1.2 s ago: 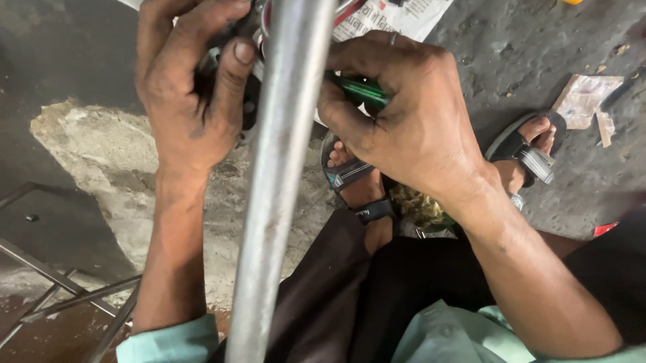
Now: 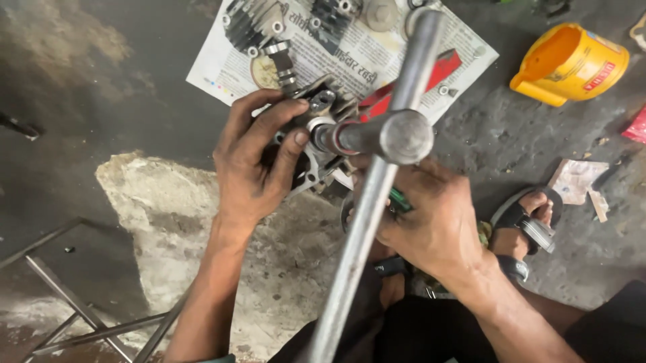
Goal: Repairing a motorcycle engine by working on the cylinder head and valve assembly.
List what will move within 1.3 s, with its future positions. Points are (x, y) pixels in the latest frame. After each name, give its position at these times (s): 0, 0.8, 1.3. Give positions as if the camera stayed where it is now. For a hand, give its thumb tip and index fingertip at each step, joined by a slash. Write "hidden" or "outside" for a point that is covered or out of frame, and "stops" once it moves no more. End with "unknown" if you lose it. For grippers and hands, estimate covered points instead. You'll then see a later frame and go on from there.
green-handled screwdriver: (396, 198) (371, 174) (374, 169)
left hand: (304, 129)/(297, 102) (305, 133)/(301, 108) (315, 132)/(306, 113)
right hand: (365, 202)/(364, 167) (354, 188)/(356, 160) (358, 176)/(367, 158)

